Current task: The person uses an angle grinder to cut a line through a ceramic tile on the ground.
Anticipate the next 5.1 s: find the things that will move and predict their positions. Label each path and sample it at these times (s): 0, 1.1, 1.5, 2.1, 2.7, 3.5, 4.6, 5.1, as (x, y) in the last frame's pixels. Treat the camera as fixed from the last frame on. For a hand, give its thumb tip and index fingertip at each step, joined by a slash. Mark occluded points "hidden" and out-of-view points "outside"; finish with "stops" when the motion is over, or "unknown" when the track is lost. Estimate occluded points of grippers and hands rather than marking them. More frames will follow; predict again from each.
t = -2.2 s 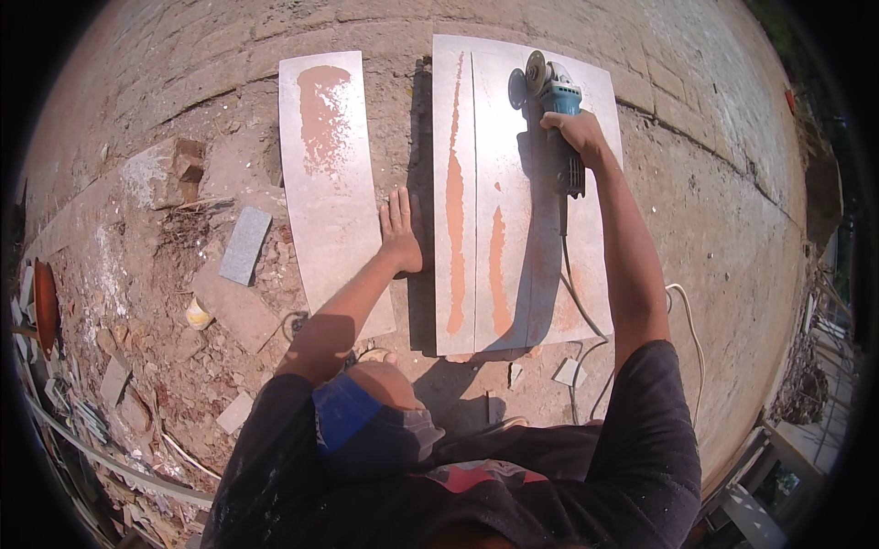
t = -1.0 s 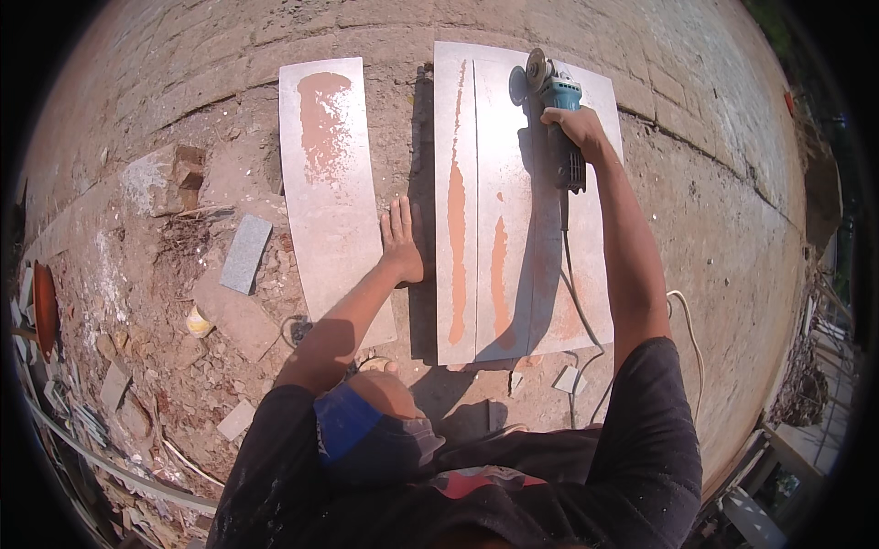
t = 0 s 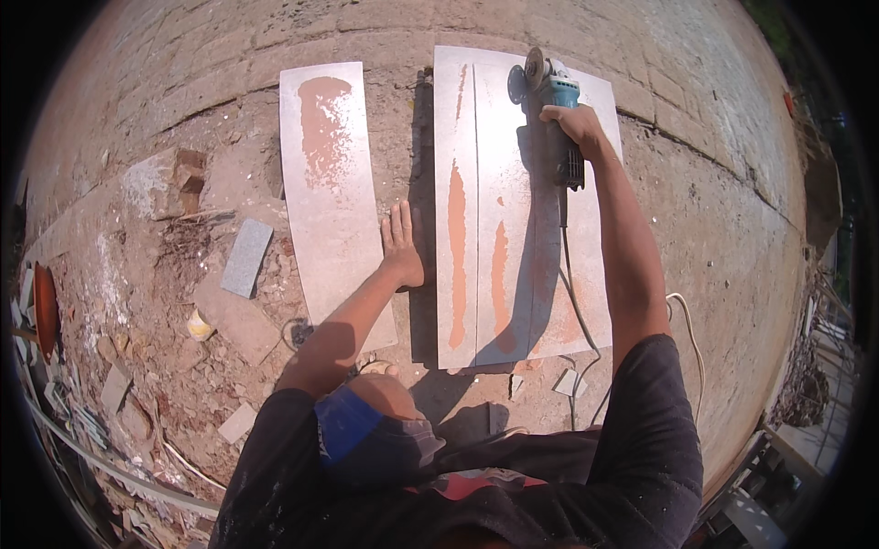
teal corded angle grinder: (559, 97) (566, 132) (568, 151) (570, 193) (570, 226) (570, 277) (567, 326) (564, 340)
left hand: (413, 267)/(406, 212) (411, 262)/(404, 209) (411, 258)/(405, 205) (409, 251)/(402, 201) (416, 229)/(409, 200) (457, 254)/(448, 255) stops
right hand: (545, 116)/(554, 123) (549, 151)/(557, 156) (550, 172)/(559, 174) (550, 214)/(559, 215) (549, 248)/(557, 244) (549, 297)/(558, 284) (546, 347)/(558, 326) (544, 359)/(557, 339)

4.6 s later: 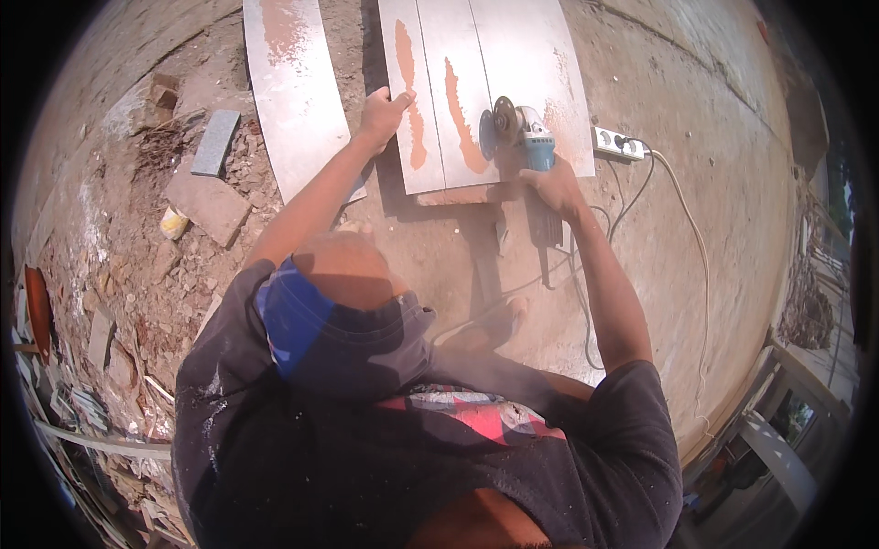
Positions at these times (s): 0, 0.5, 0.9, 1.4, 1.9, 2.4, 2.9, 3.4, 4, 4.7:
teal corded angle grinder: (540, 156) (541, 172) (544, 185) (545, 199) (546, 209) (548, 216) (545, 200) (547, 211) stops
right hand: (522, 176)/(532, 163) (523, 191)/(535, 177) (525, 204)/(536, 191) (526, 220)/(538, 205) (528, 231)/(540, 214) (529, 238)/(540, 220) (526, 222)/(538, 212) stops

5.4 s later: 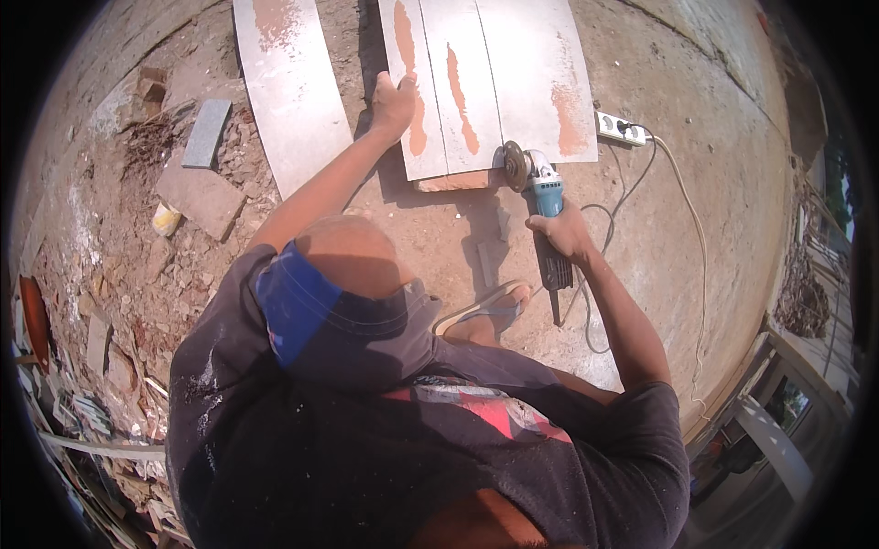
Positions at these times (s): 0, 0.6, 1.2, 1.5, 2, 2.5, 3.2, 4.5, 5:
teal corded angle grinder: (548, 200) (549, 185) (548, 181) (548, 185) (547, 185) (547, 177) (547, 172) (544, 159) (544, 148)
right hand: (531, 222)/(541, 209) (531, 205)/(541, 195) (529, 202)/(539, 191) (531, 207)/(542, 196) (529, 206)/(539, 197) (529, 198)/(539, 188) (529, 191)/(537, 183) (527, 179)/(534, 171) (526, 169)/(535, 160)

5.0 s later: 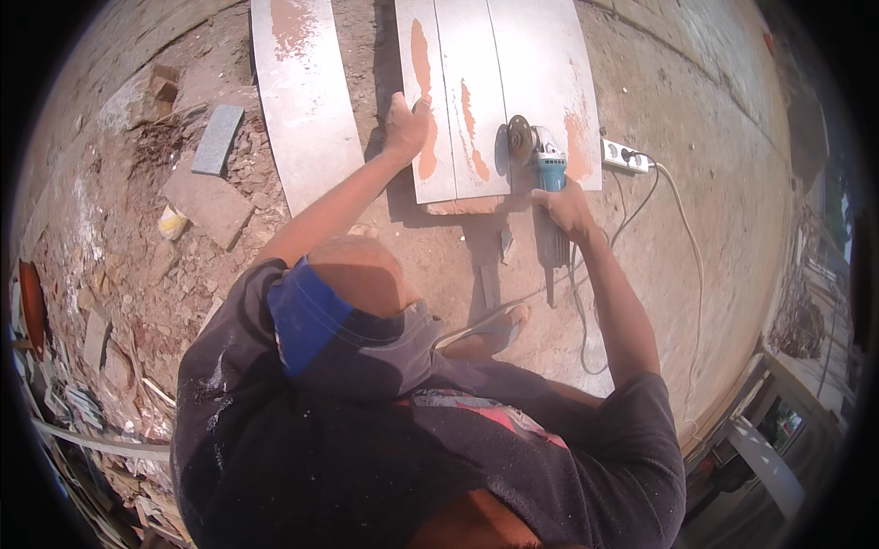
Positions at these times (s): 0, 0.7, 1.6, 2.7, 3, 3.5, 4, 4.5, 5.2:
teal corded angle grinder: (551, 176) (550, 173) (550, 155) (549, 149) (547, 146) (547, 140) (547, 129) (545, 125) (543, 115)
right hand: (532, 195)/(541, 186) (532, 193)/(539, 186) (531, 176)/(538, 168) (529, 168)/(536, 161) (528, 166)/(535, 161) (529, 160)/(534, 158) (529, 150)/(534, 148) (528, 146)/(533, 146) (525, 135)/(532, 137)

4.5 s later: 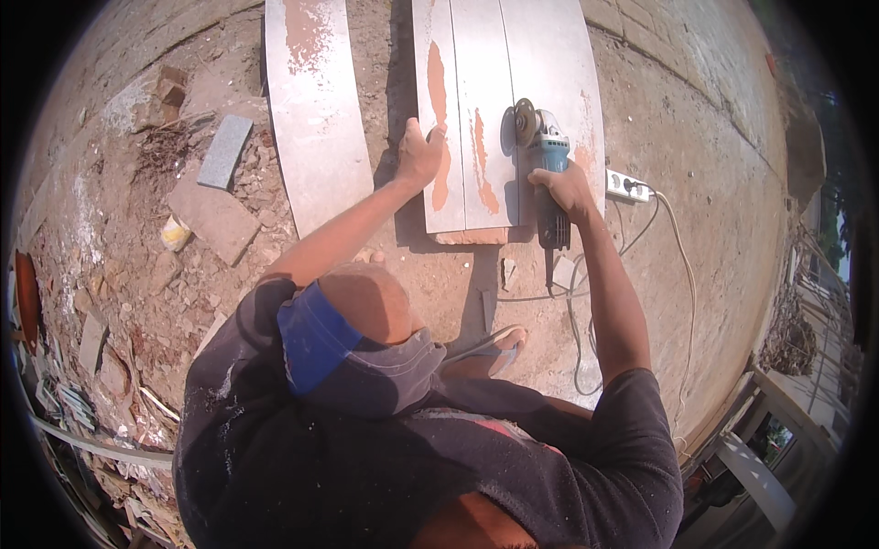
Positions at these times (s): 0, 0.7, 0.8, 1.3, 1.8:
teal corded angle grinder: (554, 156) (552, 146) (552, 144) (551, 136) (552, 125)
right hand: (535, 177)/(540, 176) (533, 166)/(540, 167) (533, 164)/(540, 165) (534, 157)/(540, 156) (534, 145)/(539, 148)

